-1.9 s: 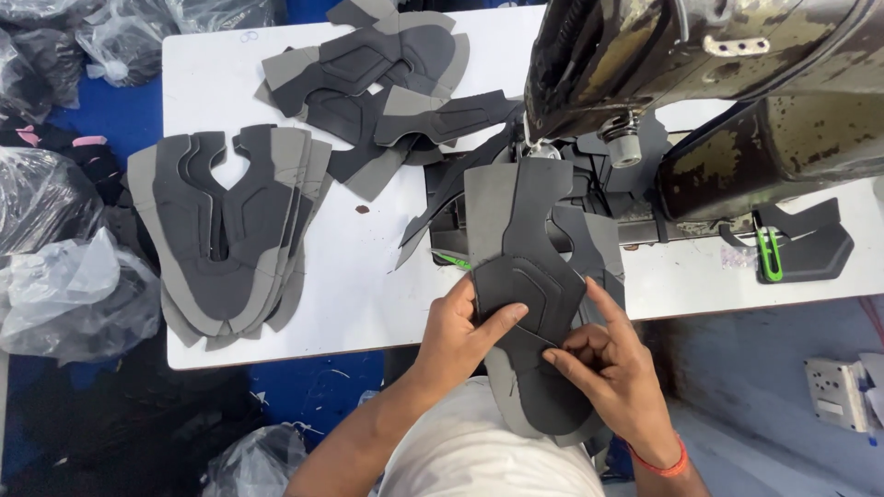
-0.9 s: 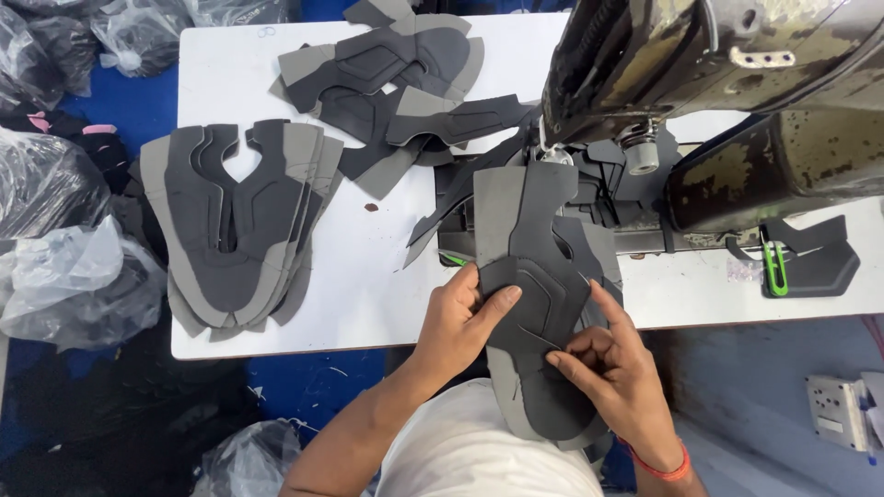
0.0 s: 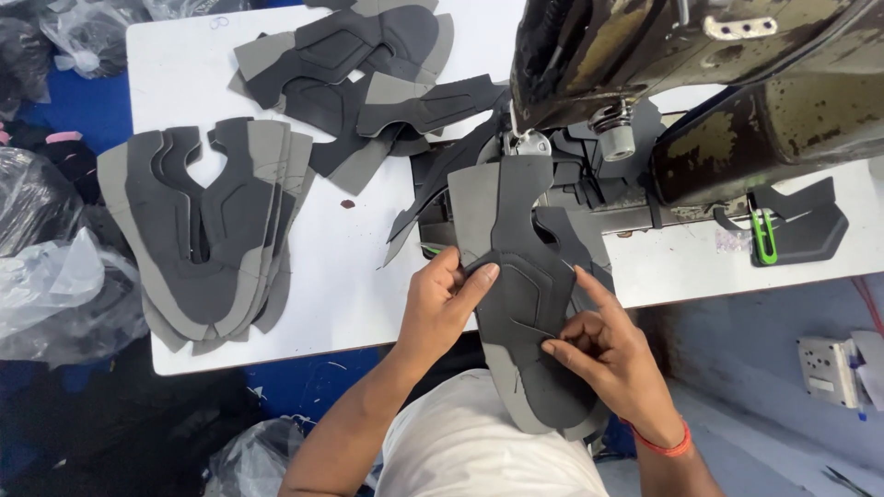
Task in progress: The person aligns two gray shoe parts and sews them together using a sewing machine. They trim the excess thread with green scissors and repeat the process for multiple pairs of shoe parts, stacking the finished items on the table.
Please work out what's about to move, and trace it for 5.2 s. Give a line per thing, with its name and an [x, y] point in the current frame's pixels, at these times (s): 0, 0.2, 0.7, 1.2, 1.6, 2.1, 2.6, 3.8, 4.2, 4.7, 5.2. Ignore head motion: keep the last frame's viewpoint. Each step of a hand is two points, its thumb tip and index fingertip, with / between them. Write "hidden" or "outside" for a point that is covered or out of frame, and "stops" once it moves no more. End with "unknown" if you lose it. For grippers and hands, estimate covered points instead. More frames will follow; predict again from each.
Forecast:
gray shoe upper with dark overlay: [525, 290] [525, 289] [529, 276] [530, 266] [529, 236] [532, 209] [533, 206] [533, 198] [529, 184] stops
left hand: [491, 269]/[487, 272] [494, 266]/[490, 269] [498, 252]/[487, 262] [500, 242]/[495, 244] [499, 204]/[497, 206] [500, 162]/[497, 171] [504, 163]/[490, 159] [507, 173]/[490, 135] [500, 157]/[482, 143] [509, 193]/[472, 143] [527, 220]/[496, 158]
right hand: [551, 348]/[578, 268] [552, 350]/[578, 270] [552, 340]/[580, 262] [556, 328]/[580, 251] [557, 293]/[577, 216] [555, 260]/[581, 177] [556, 256]/[581, 172] [560, 243]/[575, 175] [552, 223]/[564, 155] stops

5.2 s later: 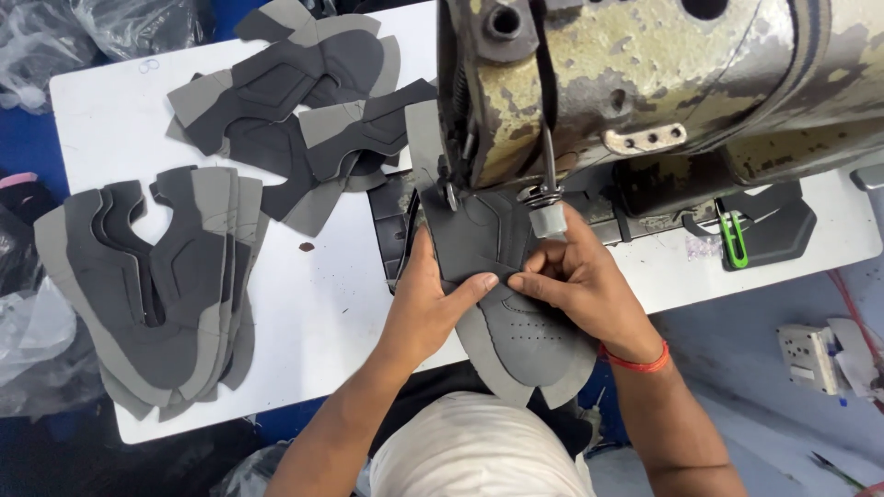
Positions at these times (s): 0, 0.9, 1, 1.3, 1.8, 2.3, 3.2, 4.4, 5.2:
gray shoe upper with dark overlay: [490, 243] [487, 242] [485, 242] [481, 239] [484, 218] [481, 222] [454, 232] [460, 238] [485, 236]
left hand: [493, 279]/[458, 210] [471, 260]/[453, 215] [463, 256]/[444, 210] [457, 254]/[429, 202] [454, 215]/[432, 167] [447, 223]/[417, 174] [456, 240]/[445, 180] [437, 214]/[429, 138] [436, 202]/[434, 130]
right hand: [517, 281]/[528, 200] [513, 278]/[526, 203] [511, 279]/[524, 207] [513, 272]/[522, 219] [505, 235]/[525, 201] [497, 235]/[514, 235] [473, 238]/[486, 193] [494, 203]/[498, 213] [486, 279]/[470, 287]

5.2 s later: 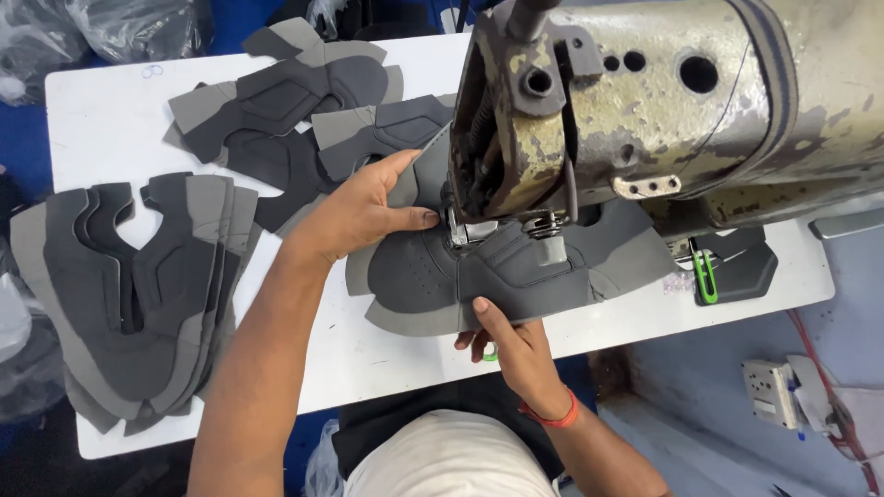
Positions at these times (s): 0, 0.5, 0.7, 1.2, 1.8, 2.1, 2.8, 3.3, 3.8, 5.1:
gray shoe upper with dark overlay: [483, 258] [491, 255] [489, 257] [452, 216] [436, 206] [437, 206] [452, 223] [464, 248] stops
left hand: [438, 224]/[438, 155] [440, 215]/[441, 156] [437, 208]/[442, 170] [445, 237]/[418, 193] [442, 231]/[403, 195] [445, 235]/[401, 201] [450, 241]/[402, 206] [433, 362]/[430, 352] [426, 372]/[419, 374] [431, 372]/[418, 383]
right hand: [482, 299]/[465, 306] [471, 304]/[455, 312] [481, 303]/[465, 307] [532, 263]/[552, 226] [515, 243]/[534, 202] [515, 243]/[531, 221] [505, 314]/[503, 296] [476, 364]/[482, 326] [488, 354]/[484, 323] [490, 351]/[488, 319]

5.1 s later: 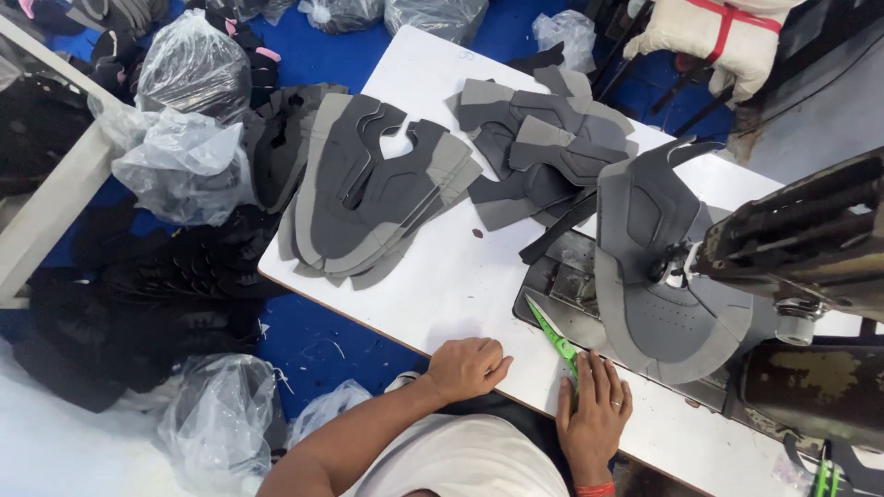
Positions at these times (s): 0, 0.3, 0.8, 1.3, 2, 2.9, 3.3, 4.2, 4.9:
gray shoe upper with dark overlay: [660, 273] [660, 273] [660, 273] [660, 273] [660, 273] [660, 273] [660, 273] [604, 230] [589, 216]
green scissors: [562, 345] [562, 345] [562, 345] [569, 350] [531, 390] [543, 313] [548, 344] [567, 345] [567, 345]
gray and charcoal shoe upper: [566, 166] [566, 166] [566, 166] [566, 166] [514, 171] [508, 220] [502, 85] [535, 138] [535, 138]
left hand: [508, 362]/[491, 364] [500, 365]/[507, 365] [506, 355]/[498, 360] [583, 216]/[580, 157] [476, 200]/[484, 160] [491, 244]/[496, 210] [523, 124]/[506, 71] [621, 266]/[619, 270] [625, 250]/[620, 265]
right hand: [565, 382]/[582, 354] [567, 382]/[583, 355] [570, 376]/[588, 348] [576, 392]/[592, 369] [532, 436]/[531, 437] [536, 368]/[519, 364] [531, 382]/[567, 385] [667, 326]/[691, 303] [672, 301]/[661, 313]

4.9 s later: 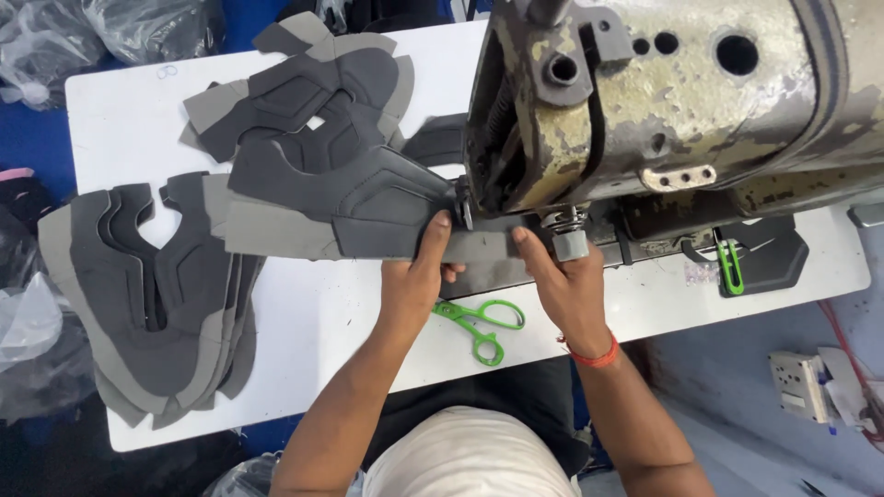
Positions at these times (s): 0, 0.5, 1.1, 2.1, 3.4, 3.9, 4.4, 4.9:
gray shoe upper with dark overlay: [394, 200] [387, 177] [423, 164] stops
small dark overlay panel: hidden hidden hidden hidden [453, 282] [443, 291] [446, 291] [433, 320]
gray U-shaped shoe upper: [149, 297] [149, 297] [149, 297] [149, 297] [149, 297] [149, 297] [174, 307] [169, 303]
left hand: [444, 216]/[455, 227] [445, 184]/[458, 212] [476, 360]/[473, 353] [484, 363]/[473, 364] [468, 365]/[463, 363] [116, 324]/[49, 343] [154, 311]/[100, 336] [158, 310]/[105, 330]
right hand: [520, 233]/[521, 246] [543, 220]/[556, 204] [536, 270]/[536, 261] [624, 157]/[638, 150] [482, 311]/[481, 302] [475, 315]/[472, 304] [473, 314]/[472, 303] [468, 350]/[462, 341]

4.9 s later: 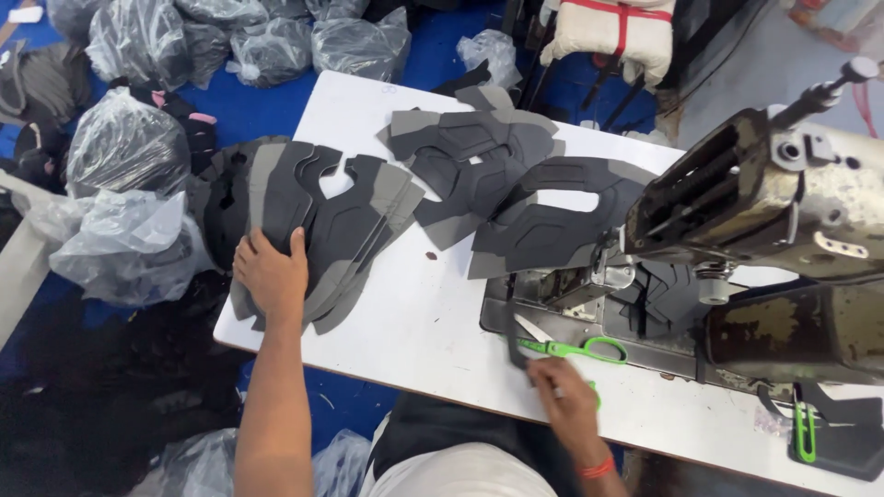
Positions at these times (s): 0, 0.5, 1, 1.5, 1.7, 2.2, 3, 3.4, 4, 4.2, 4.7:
small dark overlay panel: [515, 337] [500, 321] [501, 320] [502, 319] [503, 319] [505, 318] hidden hidden [580, 362] [547, 349] [544, 343]
gray U-shaped shoe upper: [312, 232] [313, 230] [316, 229] [316, 228] [315, 229] [313, 223] [460, 302] [578, 371] [551, 361] stops
left hand: [302, 233]/[257, 229] [300, 233]/[255, 229] [302, 231]/[256, 226] [304, 231]/[258, 226] [305, 231]/[259, 227] [301, 233]/[247, 229] [410, 333]/[408, 310] [503, 363]/[512, 334] [517, 344]/[527, 332] [512, 338]/[529, 334] [522, 348]/[528, 339]
right hand: [535, 375]/[533, 364] [523, 351]/[526, 341] [524, 351]/[527, 341] [527, 350]/[528, 339] [527, 349]/[528, 338] [530, 349]/[531, 338] [535, 414]/[511, 374] [610, 424]/[611, 429] [610, 408]/[614, 388] [551, 393]/[553, 373] [542, 385]/[547, 368]

